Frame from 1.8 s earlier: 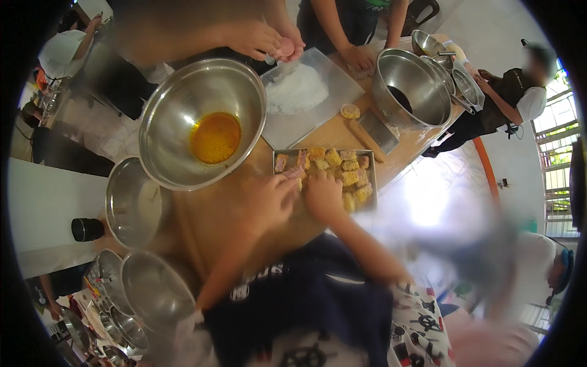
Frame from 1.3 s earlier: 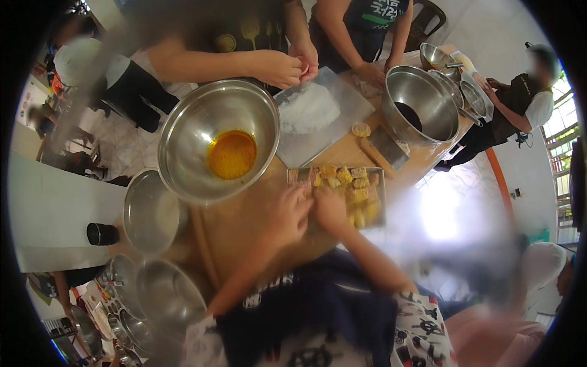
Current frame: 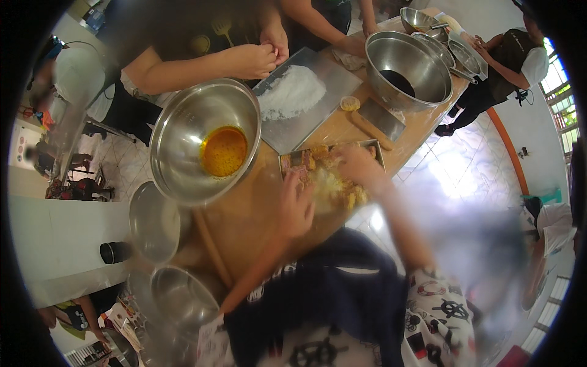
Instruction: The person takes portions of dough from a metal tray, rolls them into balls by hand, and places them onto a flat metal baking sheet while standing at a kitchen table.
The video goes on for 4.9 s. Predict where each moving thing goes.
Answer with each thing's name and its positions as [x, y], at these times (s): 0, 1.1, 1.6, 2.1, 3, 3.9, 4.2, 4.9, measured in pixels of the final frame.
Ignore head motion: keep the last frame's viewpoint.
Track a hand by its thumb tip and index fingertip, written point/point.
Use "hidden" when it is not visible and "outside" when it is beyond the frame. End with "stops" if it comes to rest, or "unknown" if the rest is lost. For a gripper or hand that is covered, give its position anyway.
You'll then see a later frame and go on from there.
left hand: [311, 204]/[312, 185] [309, 205]/[307, 185] [309, 205]/[307, 185] [305, 203]/[301, 184] [294, 196]/[287, 182] [298, 200]/[294, 191] [299, 203]/[296, 192] [302, 207]/[297, 193]
right hand: [341, 163]/[334, 158] [377, 181]/[372, 178] [385, 186]/[380, 184] [357, 151]/[351, 148] [294, 179]/[290, 177] [319, 170]/[318, 166] [321, 186]/[322, 181] [316, 185]/[315, 179]

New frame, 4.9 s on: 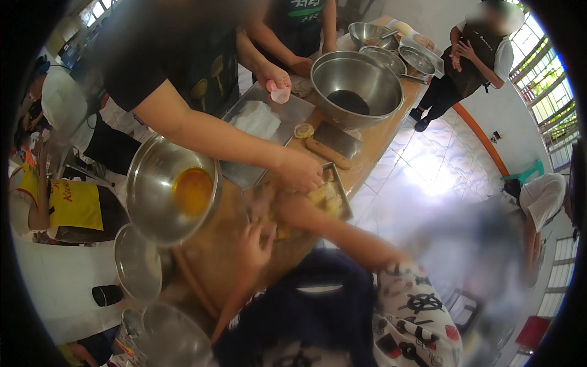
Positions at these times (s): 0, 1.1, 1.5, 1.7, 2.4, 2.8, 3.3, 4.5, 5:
left hand: [270, 237]/[262, 225] [267, 250]/[260, 238] [268, 243]/[262, 231] [266, 242]/[260, 230] [270, 243]/[265, 231] [267, 237]/[263, 227] stops
right hand: [282, 214]/[280, 208] [272, 203]/[267, 197] [250, 190]/[245, 187] [246, 200]/[242, 198] [265, 229]/[261, 219] [274, 229]/[271, 221] [286, 230]/[285, 228] [281, 227]/[279, 223] [277, 226]/[274, 221]

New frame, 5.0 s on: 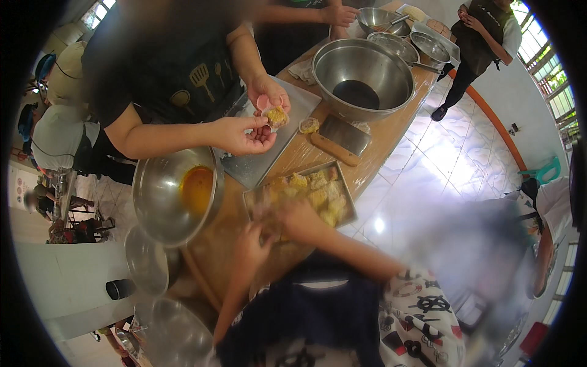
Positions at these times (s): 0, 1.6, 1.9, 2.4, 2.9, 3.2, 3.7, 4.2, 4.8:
left hand: [272, 238]/[263, 224] [274, 239]/[265, 226] [272, 239]/[262, 225] [271, 238]/[264, 225] [278, 239]/[271, 226] [281, 240]/[275, 227] [289, 236]/[284, 224] [289, 239]/[284, 227] [277, 241]/[271, 229]
right hand: [282, 224]/[279, 219] [284, 227]/[283, 223] [284, 227]/[283, 223] [286, 228]/[284, 223] [283, 216]/[284, 212] [284, 216]/[285, 209] [292, 206]/[293, 203] [290, 201]/[290, 199] [278, 231]/[276, 226]

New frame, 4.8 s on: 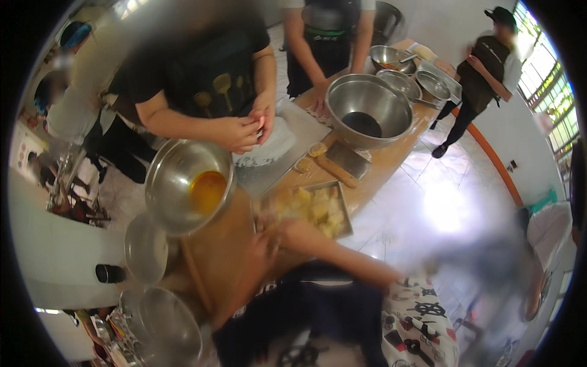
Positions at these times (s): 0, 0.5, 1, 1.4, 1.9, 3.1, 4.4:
left hand: [276, 249]/[272, 237] [273, 243]/[268, 237] [272, 239]/[269, 232] [266, 241]/[264, 230] [268, 241]/[264, 226] [287, 266]/[272, 254] [290, 333]/[288, 333]
right hand: [278, 238]/[277, 234] [272, 242]/[270, 235] [276, 236]/[273, 229] [279, 242]/[276, 237] [281, 238]/[280, 233] [310, 234]/[300, 220] [259, 297]/[255, 293]

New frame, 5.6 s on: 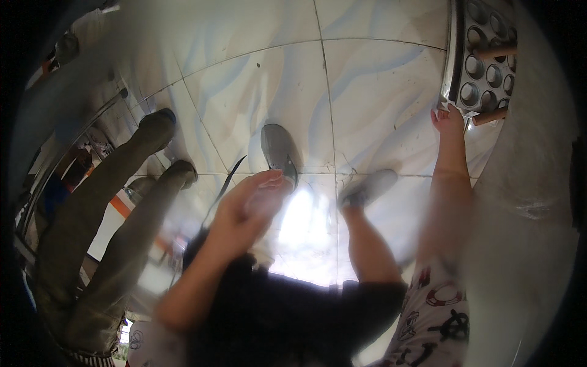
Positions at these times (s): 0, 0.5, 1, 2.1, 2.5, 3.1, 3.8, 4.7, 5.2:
flat metal baking sheet: [452, 60] [457, 53] [452, 58] [427, 81] [428, 89] [423, 93] [415, 75] [208, 76] [189, 88]
metal muffin tin: [486, 60] [486, 60] [486, 60] [429, 85] [427, 89] [428, 96] [421, 89] [460, 54] [466, 51]
wooden rolling pin: [491, 117] [491, 117] [491, 117] [440, 140] [436, 156] [449, 144] [442, 149] [441, 109] [461, 54]
wooden rolling pin: [498, 50] [498, 50] [498, 50] [453, 63] [452, 58] [454, 63] [451, 91] [495, 68] [514, 69]
right hand: [449, 102]/[445, 103] [446, 95]/[446, 98] [440, 108]/[446, 108] [407, 115]/[419, 108] [444, 138]/[451, 153] [446, 128]/[451, 133] [435, 135]/[437, 136] [451, 89]/[449, 95] [462, 64]/[477, 58]

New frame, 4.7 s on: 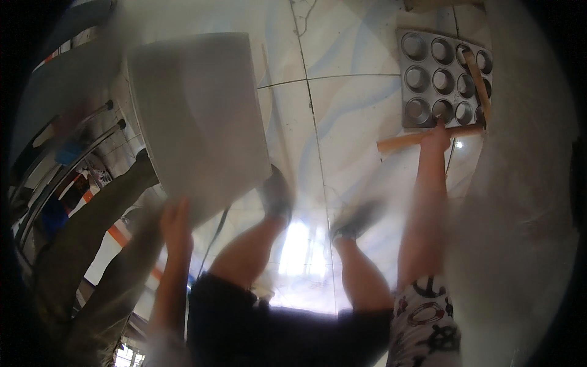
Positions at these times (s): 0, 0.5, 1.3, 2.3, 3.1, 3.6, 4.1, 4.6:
flat metal baking sheet: [202, 119] [185, 131] [182, 133] outside outside outside [445, 364] [452, 350]
metal muffin tin: [445, 80] [452, 76] [437, 98] [437, 98] hidden hidden hidden hidden
wooden rolling pin: [429, 138] [447, 80] [453, 76] hidden hidden hidden hidden hidden
wooden rolling pin: [481, 87] [499, 86] hidden hidden hidden hidden hidden hidden
left hand: [184, 204]/[182, 194] [175, 209]/[177, 206] [184, 234]/[184, 226] unknown
right hand: [439, 115]/[437, 121] [447, 90]/[462, 80] [387, 149]/[411, 135] [303, 358]/[315, 347] outside outside outside outside

